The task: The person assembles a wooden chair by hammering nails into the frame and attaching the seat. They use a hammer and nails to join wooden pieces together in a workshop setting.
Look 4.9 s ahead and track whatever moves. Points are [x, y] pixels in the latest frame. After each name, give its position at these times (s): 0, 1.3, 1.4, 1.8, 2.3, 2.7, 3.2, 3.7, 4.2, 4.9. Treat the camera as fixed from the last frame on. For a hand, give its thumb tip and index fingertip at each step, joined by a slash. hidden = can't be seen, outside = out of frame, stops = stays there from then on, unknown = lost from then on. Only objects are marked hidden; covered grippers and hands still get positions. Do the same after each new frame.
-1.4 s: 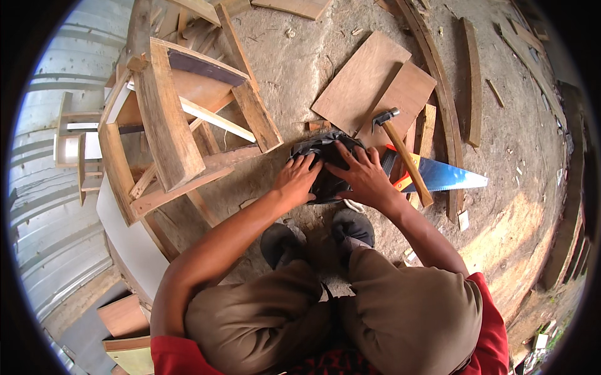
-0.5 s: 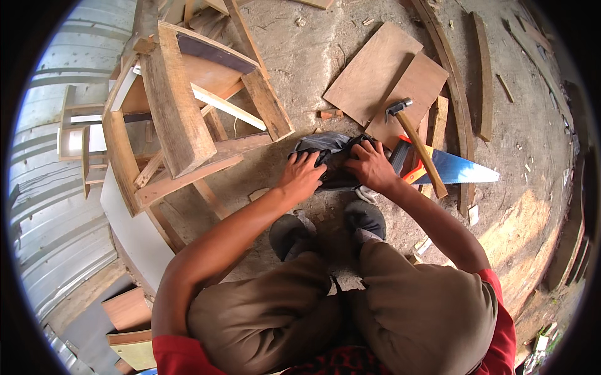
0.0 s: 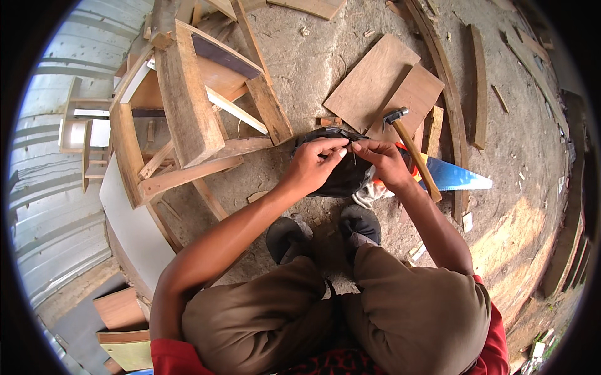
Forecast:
claw hammer with wooden handle: [411, 150] [407, 106] [397, 102] [370, 107] [372, 100] outside outside outside outside outside
small metal nail: [352, 150] [133, 28] [139, 23] [141, 31] [143, 32] [151, 28] [169, 24] [174, 17] [180, 13] [180, 13]
left hand: [345, 153]/[346, 143] [132, 22]/[130, 25] [136, 20]/[135, 24] [133, 29]/[132, 32] [136, 30]/[138, 31] [152, 31]/[154, 27] [169, 23]/[168, 22] [173, 20]/[172, 18] [183, 18]/[179, 16] [183, 18]/[179, 15]
right hand: [356, 148]/[349, 150] [406, 115]/[406, 131] [400, 113]/[398, 128] [373, 114]/[375, 128] [371, 106]/[373, 117] outside outside outside outside outside

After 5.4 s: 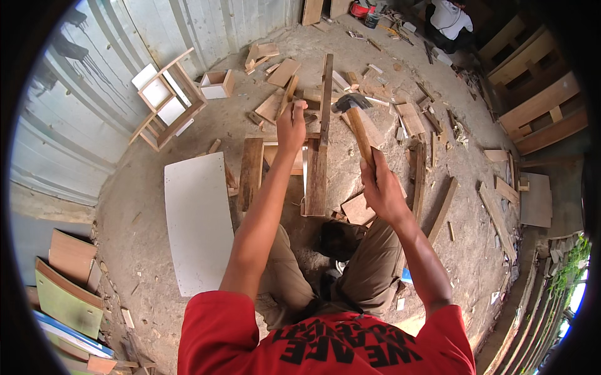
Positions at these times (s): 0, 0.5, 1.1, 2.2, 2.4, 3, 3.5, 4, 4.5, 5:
claw hammer with wooden handle: [362, 134] [352, 136] [350, 132] [357, 131] [360, 124] [347, 123] [358, 102] [355, 108] [351, 123] [355, 120]
left hand: [298, 102]/[306, 106] [326, 113]/[310, 134] stops
right hand: [363, 165]/[368, 157] [358, 162]/[363, 152] [358, 160]/[364, 149] [356, 165]/[364, 157] [360, 160]/[367, 155] [355, 144]/[363, 149] [361, 129]/[368, 136] [363, 134]/[371, 140] [362, 144]/[370, 150] [359, 144]/[367, 149]

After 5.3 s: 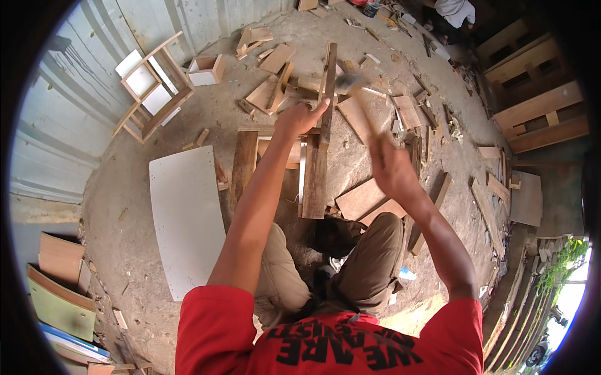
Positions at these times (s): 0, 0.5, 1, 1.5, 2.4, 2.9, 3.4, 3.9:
claw hammer with wooden handle: [366, 114] [399, 87] [361, 121] [359, 123] [382, 121] [365, 123] [351, 140] [374, 218]
wooden chair frame: [307, 146] [303, 146] [305, 146] [307, 145] [310, 147] [305, 147] [300, 151] [313, 158]
left hand: [328, 102]/[307, 128] [323, 101]/[302, 127] [327, 102]/[303, 127] [325, 101]/[301, 125] [330, 102]/[305, 127] [325, 101]/[300, 123] [312, 91]/[301, 119] [346, 107]/[335, 110]
right hand: [369, 149]/[377, 151] [384, 124]/[385, 134] [369, 149]/[378, 155] [362, 154]/[372, 159] [372, 151]/[376, 154] [366, 155]/[373, 158] [362, 160]/[369, 165] [370, 232]/[380, 229]

